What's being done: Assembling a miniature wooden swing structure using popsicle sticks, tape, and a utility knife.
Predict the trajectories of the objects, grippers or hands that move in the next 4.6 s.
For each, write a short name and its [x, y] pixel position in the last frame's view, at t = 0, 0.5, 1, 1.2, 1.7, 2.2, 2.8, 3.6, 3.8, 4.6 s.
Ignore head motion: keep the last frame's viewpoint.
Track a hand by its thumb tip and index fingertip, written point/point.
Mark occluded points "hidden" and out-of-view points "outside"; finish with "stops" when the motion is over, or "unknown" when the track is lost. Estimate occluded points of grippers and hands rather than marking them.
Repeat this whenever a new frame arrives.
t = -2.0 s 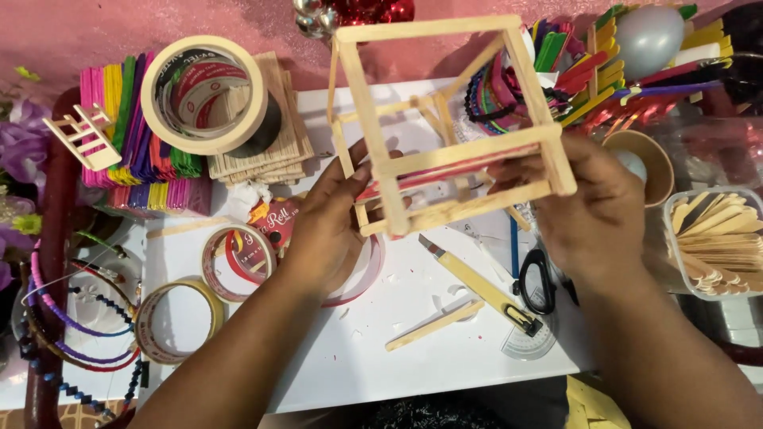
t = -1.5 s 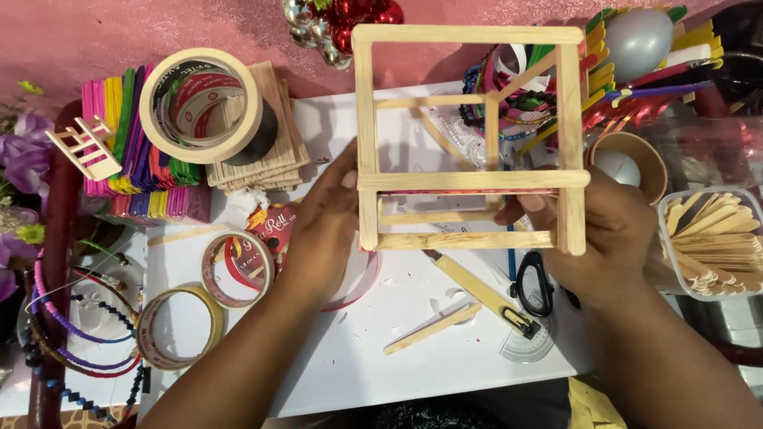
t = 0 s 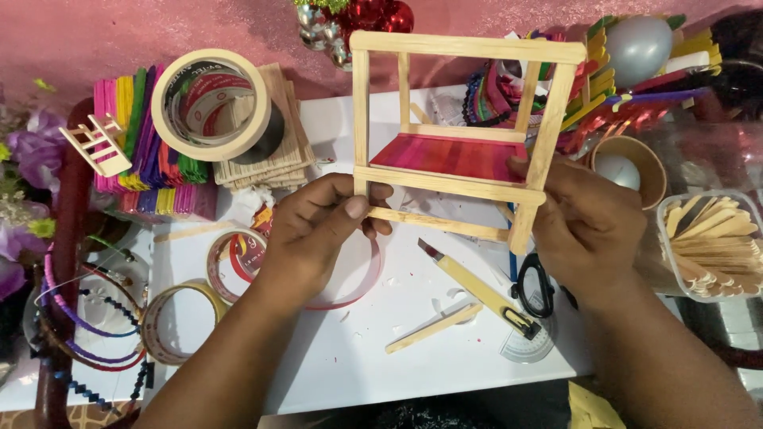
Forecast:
popsicle-stick swing frame with pink base: [457, 141] [446, 137] [451, 118] [453, 118] [459, 116] [457, 134] [475, 139] [467, 149] stops
left hand: [362, 203]/[377, 194] [344, 194]/[369, 187] [325, 179]/[354, 178] [325, 180]/[350, 177] [334, 173]/[361, 175] [350, 172]/[357, 147] [348, 181]/[354, 172] [370, 222]/[354, 227] [366, 220]/[350, 227] [371, 226]/[348, 243]
right hand: [538, 200]/[524, 162] [573, 191]/[564, 160] [634, 167]/[634, 145] [607, 177]/[612, 148] [604, 181]/[609, 140] [581, 189]/[579, 128] [577, 193]/[578, 163] [551, 211]/[554, 179] [548, 214]/[554, 181] [546, 216]/[554, 179]

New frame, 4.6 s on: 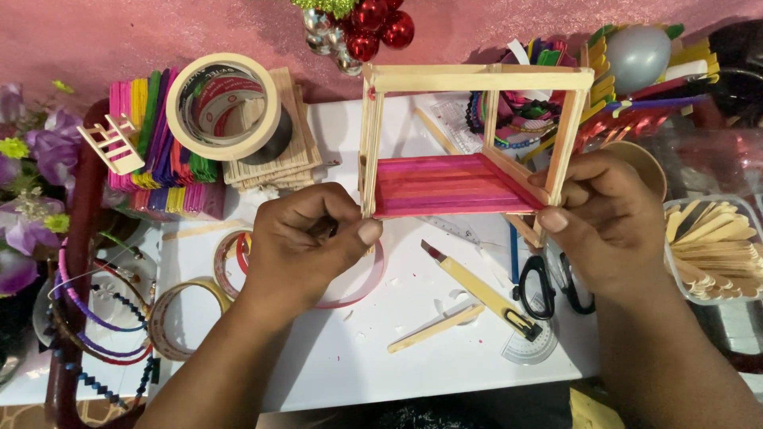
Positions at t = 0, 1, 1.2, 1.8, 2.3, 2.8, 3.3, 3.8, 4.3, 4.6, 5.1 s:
popsicle-stick swing frame with pink base: [467, 153] [469, 165] [469, 166] [467, 160] [471, 141] [432, 104] [453, 141] [471, 125] [473, 158] [443, 171] [396, 209]
long strip of joined popsicle sticks: [458, 154] [458, 154] [458, 154] [458, 154] [458, 154] [458, 154] [458, 154] [458, 154] [458, 154] [458, 154] [466, 178]
left hand: [376, 224]/[353, 240] [372, 244]/[365, 245] [371, 245]/[364, 246] [351, 206]/[347, 227] [326, 186]/[350, 184] [360, 195]/[383, 191] [376, 211]/[377, 218] [372, 218]/[363, 167] [373, 242]/[363, 188] [351, 216]/[348, 186] [313, 252]/[300, 220]
right hand: [546, 216]/[554, 181] [584, 222]/[570, 181] [583, 218]/[567, 180] [624, 219]/[598, 178] [612, 171]/[577, 156] [541, 190]/[501, 166] [577, 205]/[560, 175] [548, 204]/[551, 173] [573, 210]/[562, 183] [556, 210]/[547, 167] [498, 212]/[497, 211]

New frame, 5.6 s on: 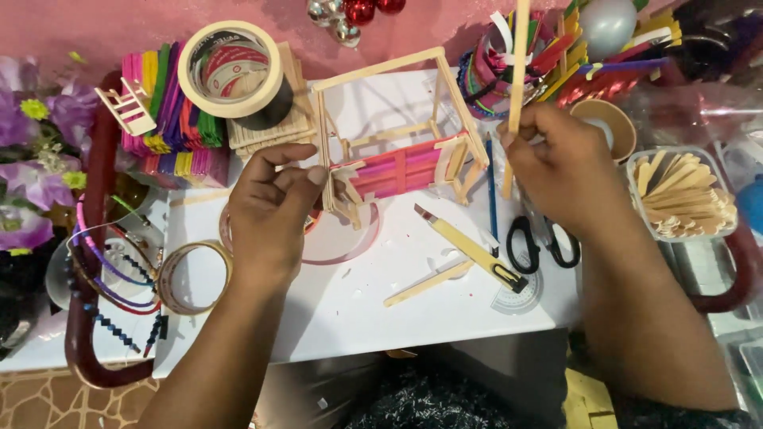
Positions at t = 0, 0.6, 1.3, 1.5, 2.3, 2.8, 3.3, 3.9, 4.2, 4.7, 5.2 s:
popsicle-stick swing frame with pink base: [396, 141] [435, 112] stops
long strip of joined popsicle sticks: [516, 95] [582, 159] [435, 194] [405, 179] [429, 113] [437, 155] [414, 216] [410, 240] [426, 211] [537, 193] [535, 195]
thin white tape roll: [250, 224] [250, 224] [250, 224] [245, 225] [403, 233] [407, 233] [412, 269] [393, 291] [393, 288] [396, 263] [386, 229]
left hand: [317, 171]/[309, 157] [351, 129]/[363, 124] [281, 278]/[262, 242] [257, 253]/[249, 249] [430, 272]/[402, 291] [362, 195]/[369, 180] [385, 244]/[427, 192] [424, 251]/[399, 211] [414, 244]/[390, 227] [387, 226]/[368, 216] [400, 228]/[395, 191]
right hand: [511, 137]/[507, 134] [539, 241]/[529, 222] [460, 259]/[451, 250] [447, 259]/[422, 231] [436, 211]/[424, 199] [442, 207]/[430, 208] [429, 219]/[418, 225] [418, 251]/[413, 245] [426, 232]/[404, 227] [521, 208]/[493, 204] [519, 209]/[504, 193]

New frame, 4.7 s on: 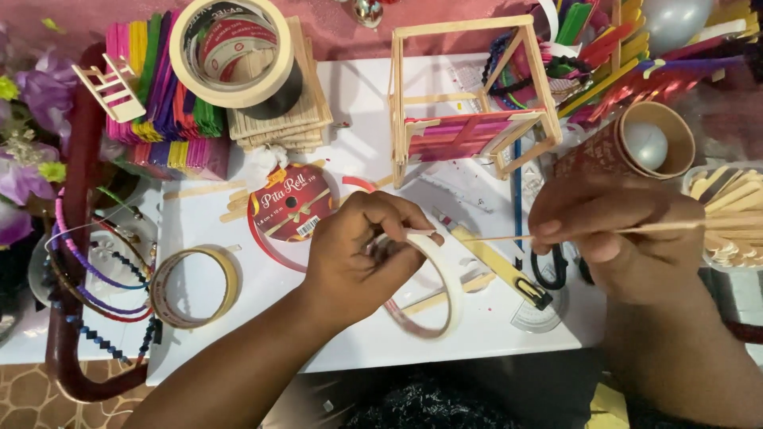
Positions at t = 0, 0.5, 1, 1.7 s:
thin white tape roll: [422, 284] [412, 245] stops
left hand: [415, 244]/[397, 235] [433, 250]/[430, 208] [432, 242]/[431, 218] [432, 244]/[435, 234]
right hand: [585, 241]/[543, 229] [579, 241]/[559, 218] [540, 238]/[516, 219] [541, 245]/[517, 222]

